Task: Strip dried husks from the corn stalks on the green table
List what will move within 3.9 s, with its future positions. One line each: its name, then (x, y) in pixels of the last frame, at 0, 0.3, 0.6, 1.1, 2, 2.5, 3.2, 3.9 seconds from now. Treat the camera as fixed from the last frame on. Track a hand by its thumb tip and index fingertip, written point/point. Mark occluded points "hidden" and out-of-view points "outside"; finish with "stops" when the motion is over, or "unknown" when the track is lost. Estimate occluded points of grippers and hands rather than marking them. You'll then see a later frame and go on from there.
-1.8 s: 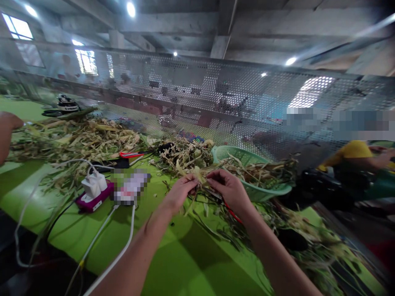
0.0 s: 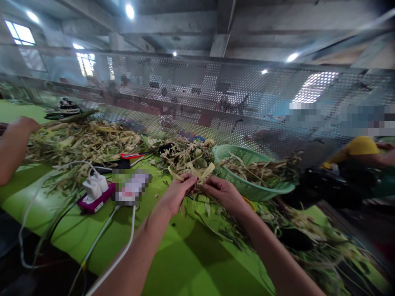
left hand: (200, 178)/(196, 182) (203, 180)/(201, 186) (206, 185)/(204, 189) (207, 187)/(204, 185) (207, 193)/(209, 189) unknown
right hand: (202, 186)/(204, 190) (208, 178)/(206, 181) (208, 177)/(205, 179) (210, 177)/(211, 185) (202, 189)/(196, 184) (197, 190)/(194, 193) (197, 186)/(200, 188) (205, 178)/(209, 183)

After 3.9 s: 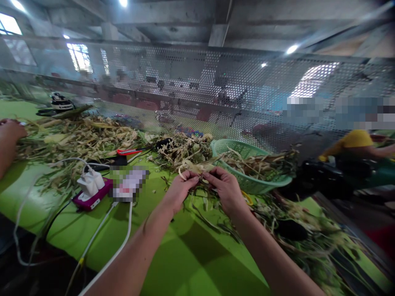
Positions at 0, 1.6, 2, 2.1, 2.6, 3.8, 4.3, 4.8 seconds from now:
left hand: (204, 178)/(199, 178) (197, 180)/(196, 181) (198, 182)/(196, 181) (199, 181)/(197, 180) (198, 173)/(196, 175) (205, 182)/(200, 179) (196, 178)/(196, 179) (200, 188)/(202, 188)
right hand: (203, 173)/(207, 178) (206, 174)/(204, 168) (197, 181)/(195, 179) (201, 179)/(201, 176) (205, 179)/(203, 176) (201, 174)/(209, 176) (205, 173)/(204, 173) (198, 177)/(204, 177)

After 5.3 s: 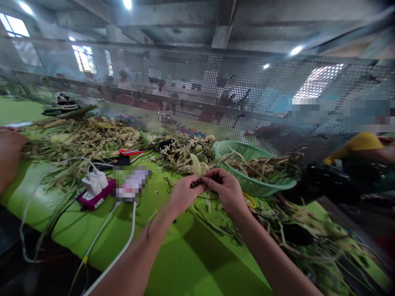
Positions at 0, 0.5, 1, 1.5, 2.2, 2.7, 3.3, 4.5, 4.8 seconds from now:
small bunch of pale corn husk strips: (197, 169) (203, 174) (203, 175) (201, 174) (206, 169) (204, 171) stops
left hand: (207, 187)/(207, 188) (203, 190)/(204, 192) (202, 192)/(201, 192) (200, 193)/(200, 194) (198, 183)/(201, 179) (201, 182)/(197, 179) (202, 184)/(203, 180) (195, 181)/(197, 173) (191, 183)/(197, 178)
right hand: (203, 178)/(207, 176) (216, 171)/(219, 168) (205, 187)/(202, 187) (204, 187)/(199, 190) (205, 185)/(200, 184) (207, 182)/(200, 182) (205, 181)/(201, 179) (205, 186)/(199, 179) (206, 186)/(201, 181)

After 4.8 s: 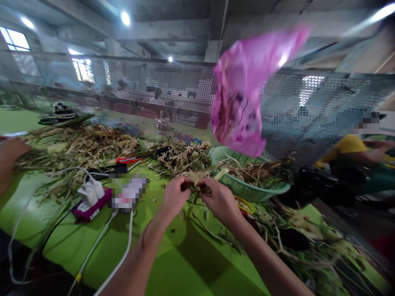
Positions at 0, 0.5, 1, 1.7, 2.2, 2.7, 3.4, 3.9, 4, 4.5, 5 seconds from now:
small bunch of pale corn husk strips: (199, 178) (200, 186) (200, 186) (176, 164) (152, 154) (157, 158) (162, 163) (161, 163) (158, 164) (153, 161) hidden
pink plastic bag: (242, 95) (242, 95) (242, 95) (206, 147) (187, 133) (216, 130) (181, 136) (163, 138) (162, 138) (159, 141) (154, 145)
left hand: (188, 190)/(194, 185) (189, 191)/(192, 191) (194, 194)/(199, 194) (173, 167)/(175, 168) (153, 162)/(152, 168) (157, 162)/(157, 169) (161, 167)/(161, 169) (160, 167)/(162, 168) (158, 166)/(159, 167) (155, 164)/(156, 166) unknown
right hand: (203, 193)/(198, 188) (205, 194)/(200, 188) (204, 197)/(199, 195) (232, 164)/(226, 156) (194, 147)/(190, 149) (218, 69)/(220, 73) (202, 124)/(204, 130) (157, 134)/(153, 116) unknown

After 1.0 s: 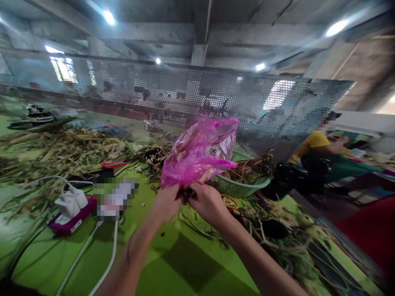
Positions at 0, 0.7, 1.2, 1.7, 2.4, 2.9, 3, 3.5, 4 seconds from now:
small bunch of pale corn husk strips: (188, 187) (162, 166) (138, 157) (144, 161) (150, 165) (148, 166) (146, 166) (140, 164) hidden
pink plastic bag: (200, 152) (192, 148) (176, 135) (200, 129) (168, 138) (151, 140) (151, 141) (147, 144) (144, 148)
left hand: (182, 195)/(187, 195) (159, 170)/(161, 170) (138, 165)/(138, 172) (143, 165)/(144, 172) (148, 170)/(149, 171) (148, 170)/(150, 170) (145, 169)/(147, 170) (143, 167)/(144, 169) unknown
right hand: (192, 197)/(188, 195) (216, 163)/(210, 155) (182, 148)/(178, 150) (200, 72)/(202, 76) (188, 125)/(190, 131) (143, 136)/(138, 118) unknown

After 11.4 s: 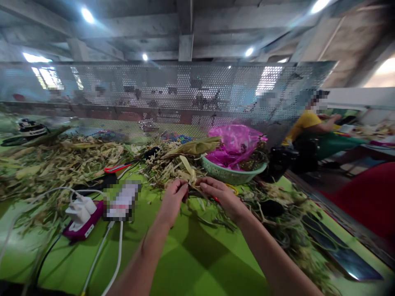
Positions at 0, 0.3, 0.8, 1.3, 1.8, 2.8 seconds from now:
small bunch of pale corn husk strips: (191, 178) (200, 181) (202, 183) (205, 181) (190, 181) (195, 180)
left hand: (189, 184)/(190, 188) (198, 192)/(201, 191) (200, 194)/(201, 194) (205, 199)/(208, 200) (198, 191)/(196, 192) (194, 190)/(198, 188)
right hand: (200, 187)/(197, 186) (205, 180)/(207, 184) (209, 177)/(210, 169) (205, 181)/(205, 181) (195, 190)/(196, 188) (197, 187)/(196, 185)

